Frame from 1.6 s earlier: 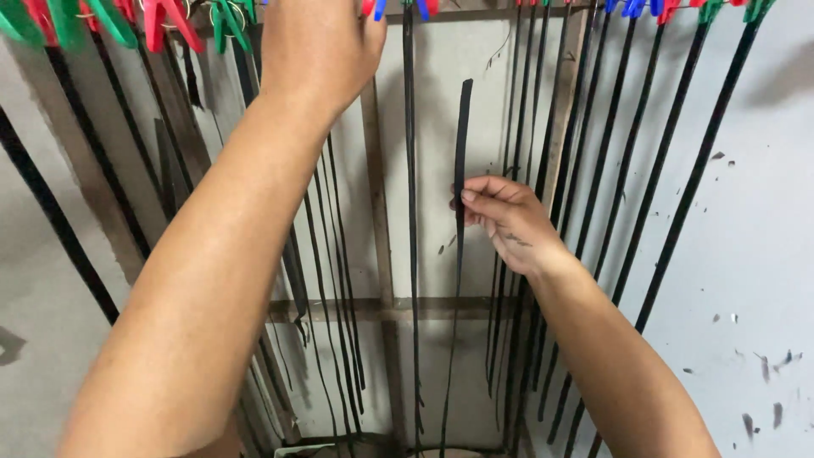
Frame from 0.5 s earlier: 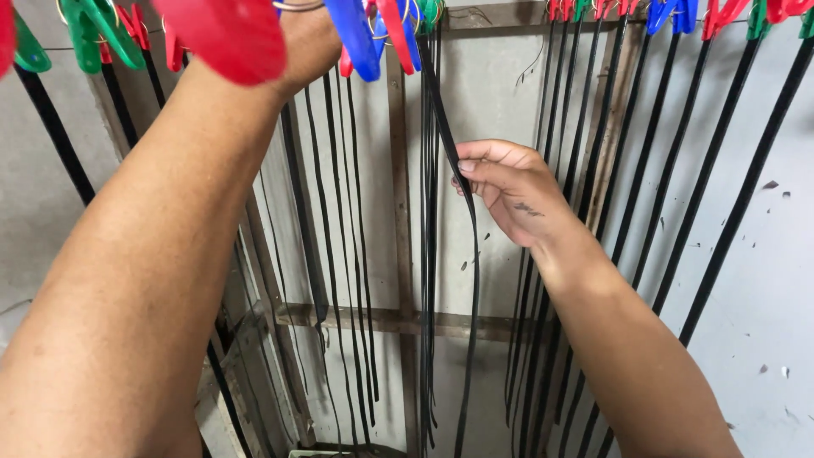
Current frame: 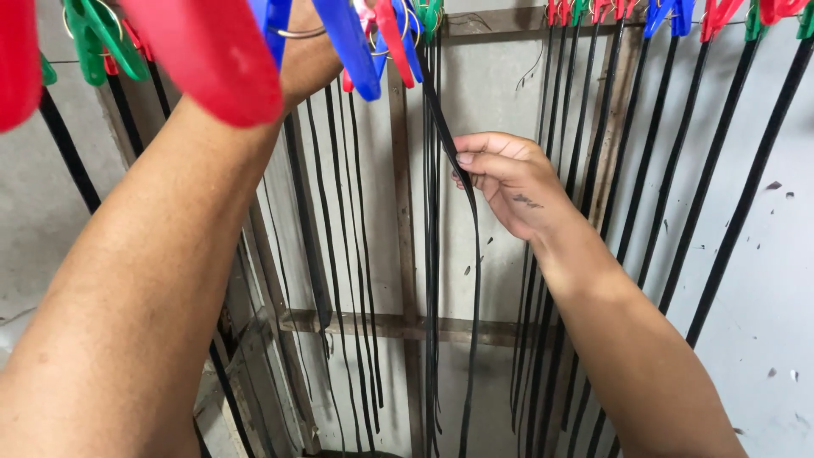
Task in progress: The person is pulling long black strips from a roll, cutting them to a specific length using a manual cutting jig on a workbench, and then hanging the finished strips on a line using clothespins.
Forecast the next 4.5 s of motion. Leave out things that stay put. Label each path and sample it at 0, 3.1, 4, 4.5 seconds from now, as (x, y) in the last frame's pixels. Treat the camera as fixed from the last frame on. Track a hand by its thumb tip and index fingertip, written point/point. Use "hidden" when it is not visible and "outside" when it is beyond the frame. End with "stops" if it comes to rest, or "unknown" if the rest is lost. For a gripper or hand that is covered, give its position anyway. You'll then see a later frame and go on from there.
long black strip: (478, 248) (419, 258) (410, 258) (410, 258)
left hand: (222, 178)/(221, 191) (360, 33)/(358, 46) (342, 56)/(335, 77) (338, 170)/(332, 120)
right hand: (462, 159)/(453, 145) (446, 283)/(414, 288) (444, 283)/(413, 295) (448, 281)/(413, 297)

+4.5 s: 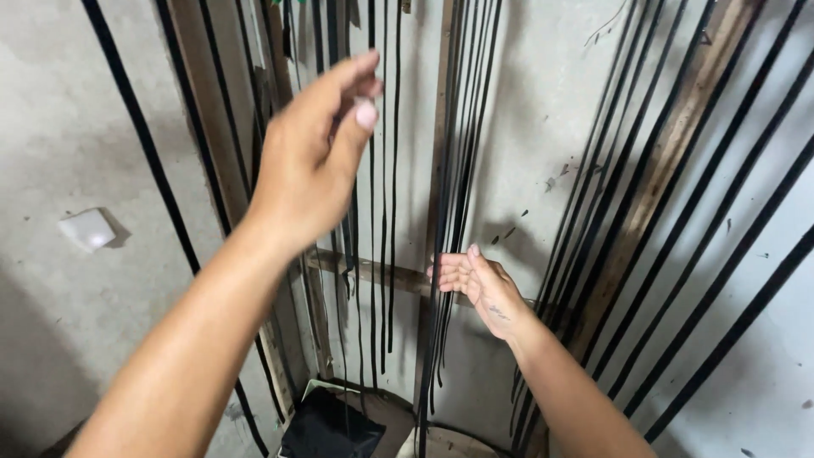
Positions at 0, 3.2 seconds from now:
right hand: (474, 248)/(436, 258) outside

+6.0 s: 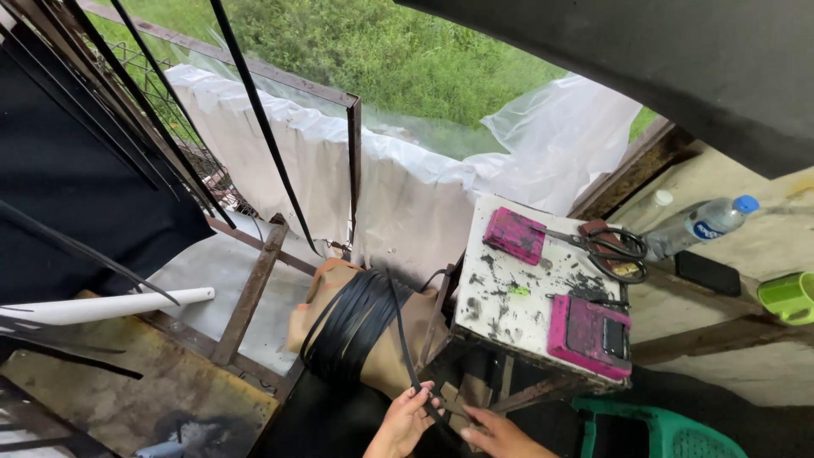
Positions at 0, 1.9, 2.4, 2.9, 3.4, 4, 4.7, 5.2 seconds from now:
long black strip: (406, 350) (443, 372) (490, 416) (518, 445) outside (641, 433) (645, 455) (622, 454)
left hand: (425, 388)/(431, 385) (391, 309)/(407, 320) (328, 317)/(335, 342) unknown
right hand: (462, 425)/(463, 414) outside outside outside (730, 441)/(761, 445) outside outside/(689, 444) (707, 450)/(682, 422)

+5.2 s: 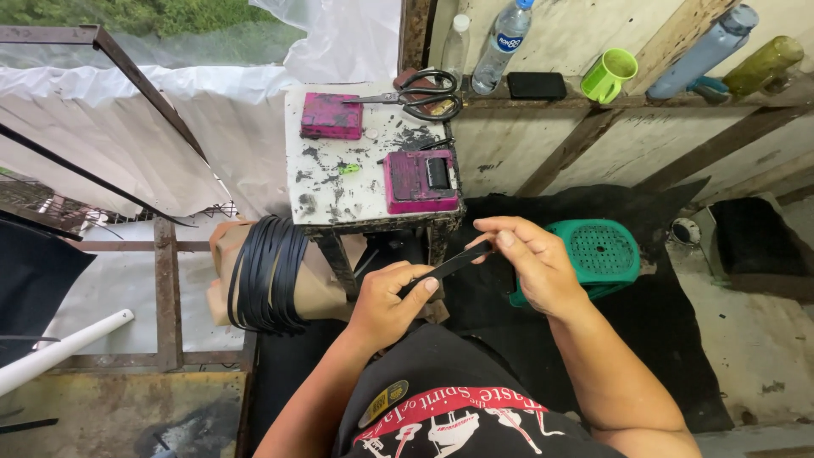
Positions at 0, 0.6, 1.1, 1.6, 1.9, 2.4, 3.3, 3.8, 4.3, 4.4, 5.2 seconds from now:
long black strip: (439, 272) (466, 261) (522, 230) (546, 218) (543, 217) (524, 227) (473, 260) (460, 271) (476, 267) (481, 264) (541, 245)
left hand: (432, 276)/(442, 268) (464, 262)/(471, 258) (522, 216)/(527, 221) (546, 209)/(552, 211) (545, 211)/(546, 218) (520, 224)/(522, 230) (462, 257)/(476, 250) (449, 271)/(465, 260) (465, 265)/(481, 251) (470, 260)/(487, 247) (522, 246)/(538, 230)
right hand: (494, 237)/(476, 224) (511, 221)/(498, 208) (533, 217)/(524, 206) (560, 206)/(552, 190) (557, 207)/(548, 188) (540, 217)/(532, 198) (489, 249)/(483, 229) (479, 260)/(474, 238) (495, 254)/(487, 232) (502, 251)/(492, 229) (560, 226)/(547, 208)

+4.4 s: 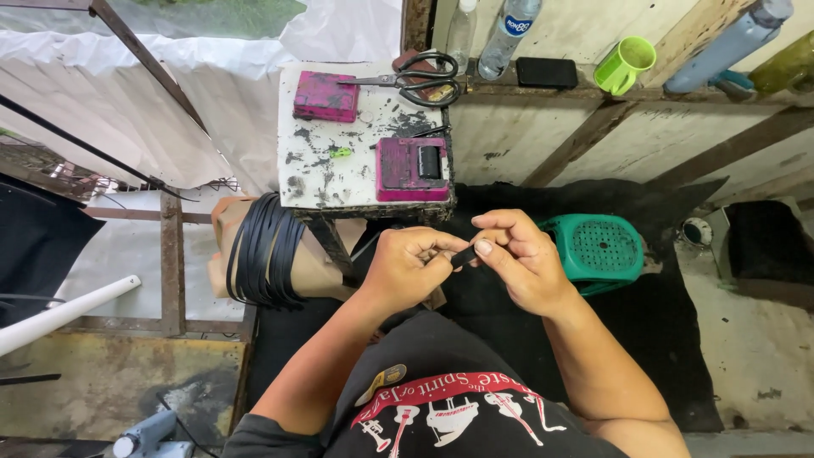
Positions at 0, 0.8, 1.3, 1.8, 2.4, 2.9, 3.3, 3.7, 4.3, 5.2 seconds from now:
long black strip: (460, 257) (525, 241) (547, 242) (542, 241) (504, 239) (482, 238) (469, 232) (448, 247) (358, 170) (385, 151)
left hand: (449, 252)/(468, 240) (506, 241)/(523, 225) (530, 243)/(544, 225) (524, 247)/(538, 228) (497, 252)/(497, 237) (475, 252)/(474, 237) (460, 246)/(460, 231) (427, 261)/(433, 253) (327, 199)/(329, 190) (354, 157)/(360, 149)
right hand: (483, 244)/(475, 222) (545, 223)/(533, 203) (563, 223)/(550, 205) (561, 223)/(547, 203) (520, 233)/(515, 199) (492, 235)/(489, 199) (481, 230)/(474, 195) (521, 203)/(510, 194) (474, 169)/(474, 168) (439, 151)/(444, 152)

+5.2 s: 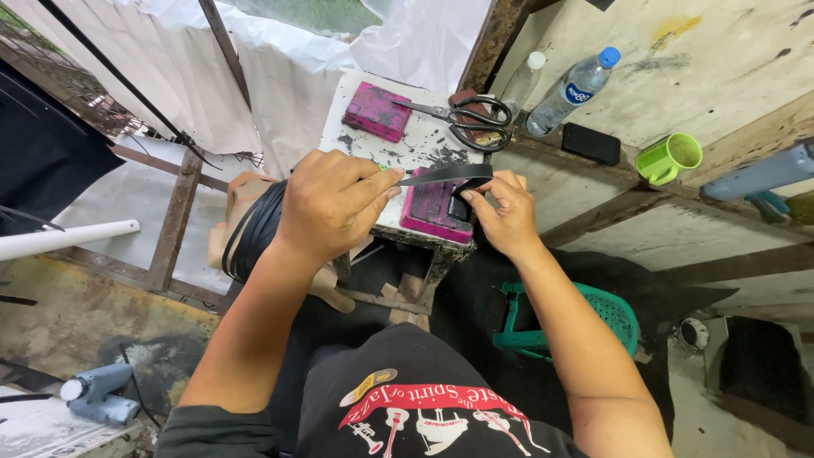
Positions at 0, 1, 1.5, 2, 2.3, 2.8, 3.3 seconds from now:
long black strip: (420, 179) (353, 151) (370, 169) (393, 181) (407, 185) (434, 191) (455, 197)
left hand: (392, 181)/(400, 175) (313, 144)/(317, 145) (318, 152)/(318, 152) (346, 165)/(345, 168) (363, 170)/(360, 172) (397, 178)/(395, 179) (437, 186)/(436, 187)
right hand: (469, 191)/(474, 194) (456, 193)/(453, 189) (464, 198)/(461, 196) (488, 206)/(483, 205) (505, 210)/(500, 208) (538, 217)/(533, 219) (568, 230)/(561, 229)

